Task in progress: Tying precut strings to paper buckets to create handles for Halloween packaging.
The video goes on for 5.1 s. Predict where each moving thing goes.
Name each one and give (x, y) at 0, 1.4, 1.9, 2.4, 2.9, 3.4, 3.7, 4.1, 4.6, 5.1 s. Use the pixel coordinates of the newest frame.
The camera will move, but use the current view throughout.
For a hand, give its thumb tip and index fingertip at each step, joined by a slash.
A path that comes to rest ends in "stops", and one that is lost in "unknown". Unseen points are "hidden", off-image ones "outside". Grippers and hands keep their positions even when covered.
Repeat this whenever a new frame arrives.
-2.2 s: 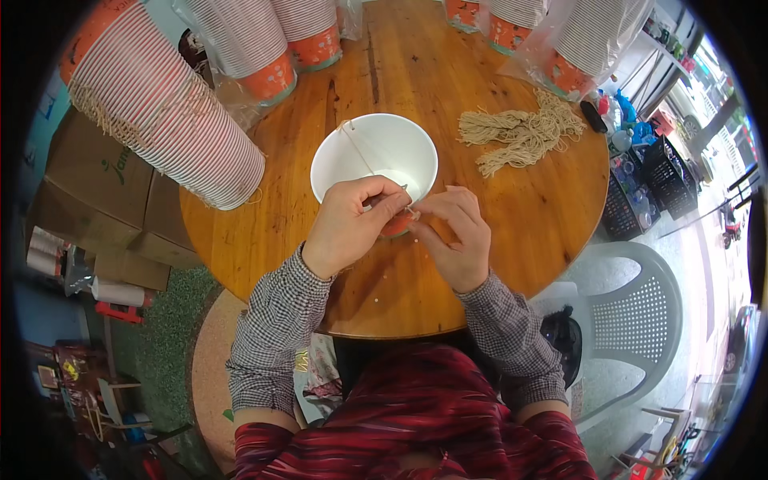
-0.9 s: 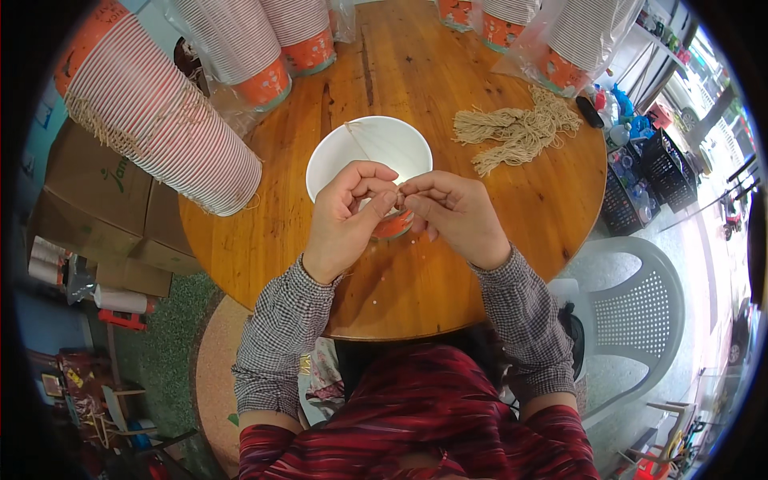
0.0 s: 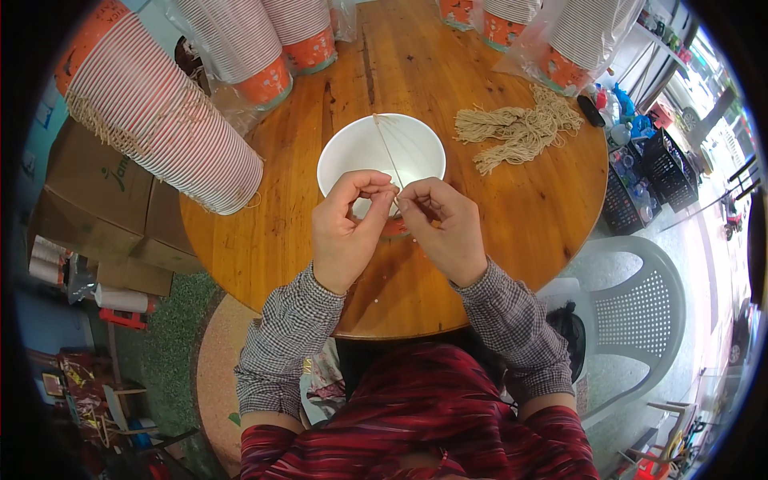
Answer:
orange paper bucket with white inside: (382, 166) (361, 167) (383, 168) (383, 169) (386, 169) (387, 172) (387, 173) (396, 173) (403, 178) (411, 181)
piece of tan string: (390, 162) (371, 165) (394, 162) (402, 166) (387, 173) (397, 175) (410, 163) (413, 156) (410, 198) (434, 179)
left hand: (388, 197)/(386, 179) (387, 193)/(395, 200) (403, 198)/(405, 200) (397, 209)/(396, 205) (391, 211)/(396, 216) (398, 224)/(402, 220) (398, 222)/(401, 215) (413, 203)/(411, 198) (405, 215)/(399, 212) (383, 244)/(388, 240)
right hand: (404, 205)/(403, 200) (405, 207)/(404, 191) (416, 198)/(415, 186) (421, 206)/(419, 197) (413, 205)/(411, 193) (425, 194)/(425, 190) (422, 195)/(423, 189) (416, 192)/(414, 184) (403, 161)/(410, 144) (447, 118)/(451, 113)

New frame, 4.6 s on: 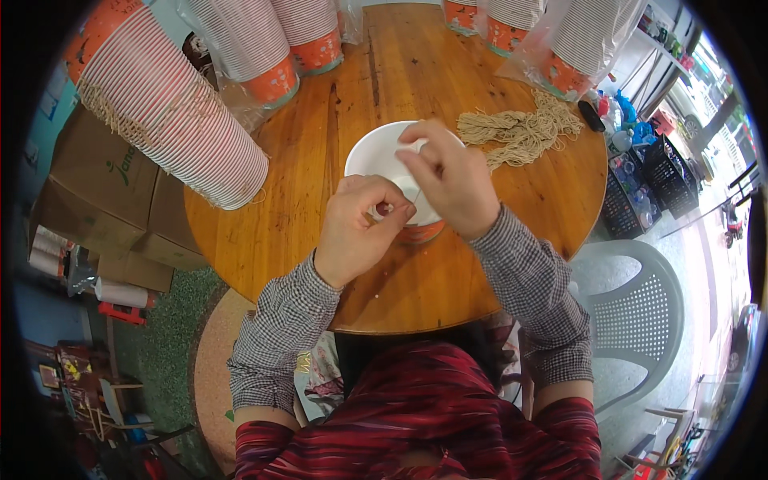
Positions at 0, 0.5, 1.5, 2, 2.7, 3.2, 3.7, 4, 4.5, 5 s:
orange paper bucket with white inside: (406, 175) (414, 179) (417, 165) (294, 13) hidden hidden hidden (103, 29) hidden hidden
piece of tan string: (413, 194) (436, 177) (417, 223) hidden hidden hidden hidden hidden hidden hidden
left hand: (408, 211)/(402, 208) (385, 239)/(390, 235) (395, 212)/(402, 200) (190, 60)/(190, 47) unknown
right hand: (407, 158)/(413, 142) (449, 119)/(453, 114) (478, 184)/(467, 178) (472, 205)/(464, 204) (456, 227)/(449, 228) stops

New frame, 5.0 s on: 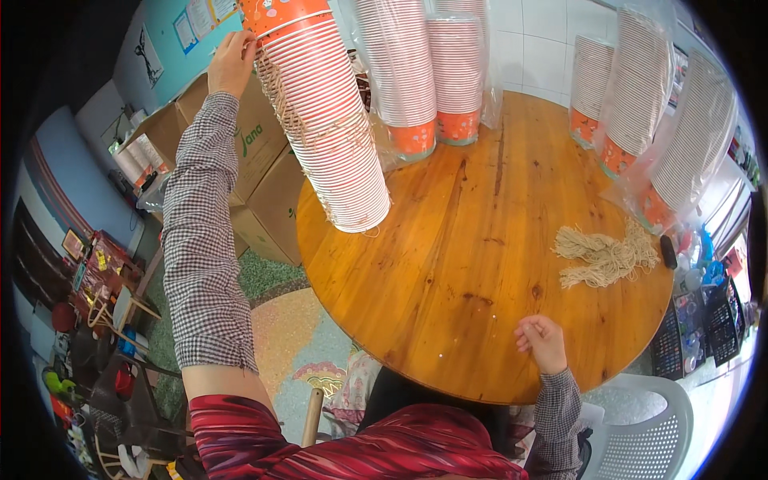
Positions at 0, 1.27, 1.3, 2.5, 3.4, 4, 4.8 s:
left hand: (255, 40)/(250, 35) outside outside (329, 167)/(298, 159) (364, 81)/(340, 49) (332, 202)/(328, 193) (358, 155)/(362, 141)
right hand: (528, 323)/(523, 323) (528, 326)/(523, 324) (528, 326)/(523, 325) (551, 309)/(550, 307) (554, 308)/(550, 309) (552, 309)/(548, 311) (535, 286)/(531, 288)

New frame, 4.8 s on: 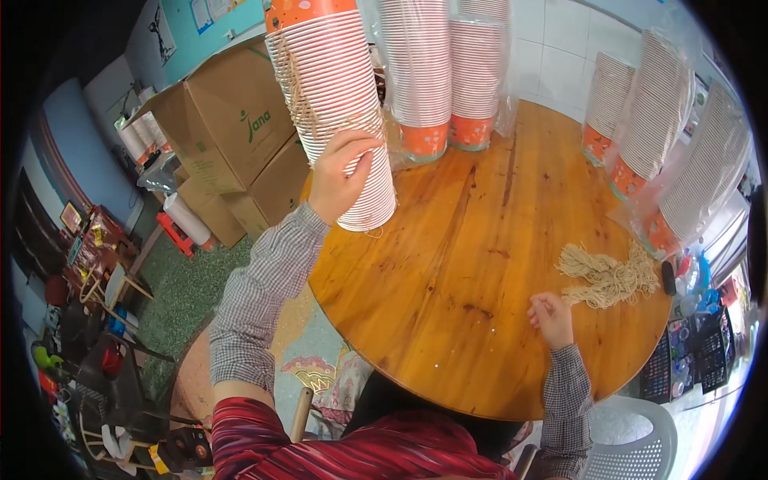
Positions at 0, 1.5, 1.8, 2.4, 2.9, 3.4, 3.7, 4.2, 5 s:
stack of paper buckets in a plastic sleeve: (416, 72) (416, 72) (416, 72) (422, 61) (419, 60) (420, 54) (422, 66) (458, 61) (543, 254)
left hand: (370, 153)/(375, 140) (499, 231)/(502, 229) (489, 130)/(485, 109) (433, 48)/(421, 22) (429, 60)/(409, 37) (404, 42)/(397, 42) (419, 36)/(407, 46) (472, 96)/(466, 100) (491, 281)/(505, 275)
right hand: (536, 302)/(531, 303) (580, 275)/(583, 269) (578, 278)/(579, 272) (576, 278)/(578, 274) (575, 279)/(577, 274) (574, 279)/(576, 274) (575, 279)/(576, 275) (582, 253)/(588, 244) (590, 355)/(587, 343)

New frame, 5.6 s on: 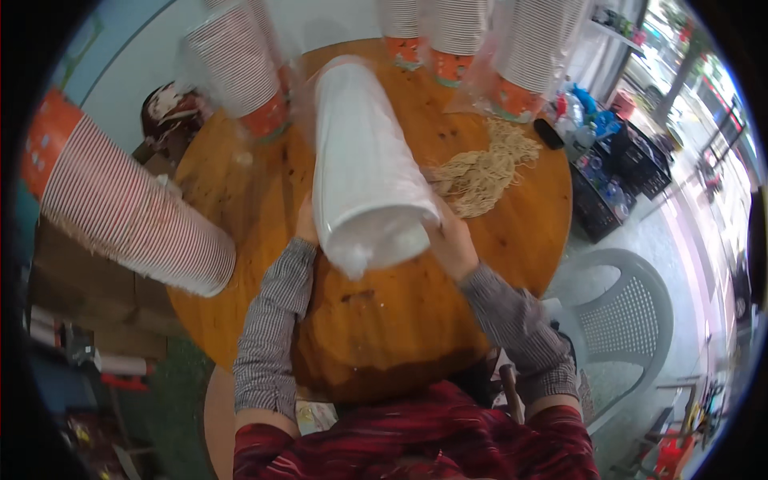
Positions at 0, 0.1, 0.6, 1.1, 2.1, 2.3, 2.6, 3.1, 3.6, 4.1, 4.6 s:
stack of paper buckets in a plastic sleeve: (366, 166) (348, 152) (301, 152) (301, 152) (301, 152) (301, 152) (314, 149) (325, 153) (345, 163) (327, 173) (320, 167)
left hand: (339, 203)/(339, 191) (321, 205)/(315, 193) (280, 237)/(260, 228) (199, 268)/(165, 277) (298, 231)/(283, 218) (322, 219)/(312, 208) (322, 225)/(313, 217) (355, 231)/(345, 218) (364, 240)/(369, 242) stops
right hand: (428, 219)/(433, 192) (401, 205)/(407, 182) (408, 214)/(405, 208) (407, 220)/(404, 212) (370, 217)/(366, 209) (370, 226)/(367, 217) (352, 225)/(352, 202) (368, 230)/(367, 207) (383, 235)/(378, 233) (384, 244)/(380, 242) (383, 243)/(381, 241)

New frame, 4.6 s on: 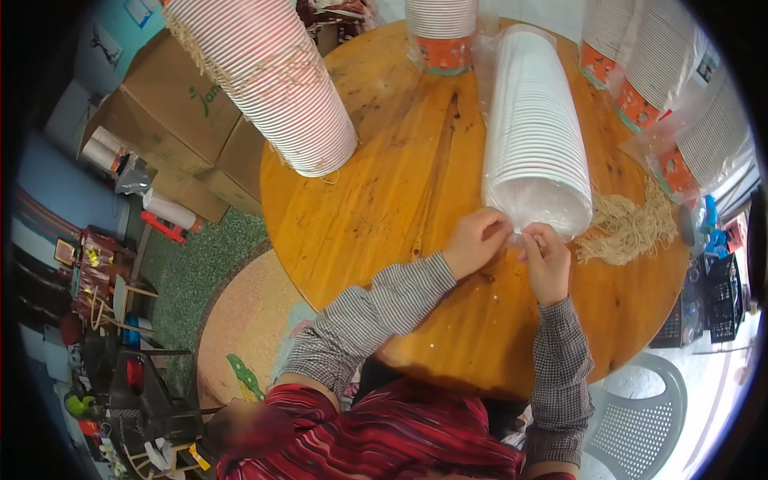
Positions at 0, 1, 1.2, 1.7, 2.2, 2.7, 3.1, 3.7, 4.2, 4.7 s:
stack of paper buckets in a plastic sleeve: (533, 130) (540, 134) (548, 147) (547, 151) (541, 138) (540, 132) (546, 135) (544, 138) (558, 161) (557, 166)
right hand: (525, 237)/(524, 234) (523, 237)/(522, 234) (526, 235)/(523, 233) (527, 244)/(529, 235) (522, 243)/(523, 238) (522, 233)/(519, 231) (525, 239)/(527, 236) (526, 232)/(522, 230) (532, 230)/(524, 235) (544, 228)/(538, 226)

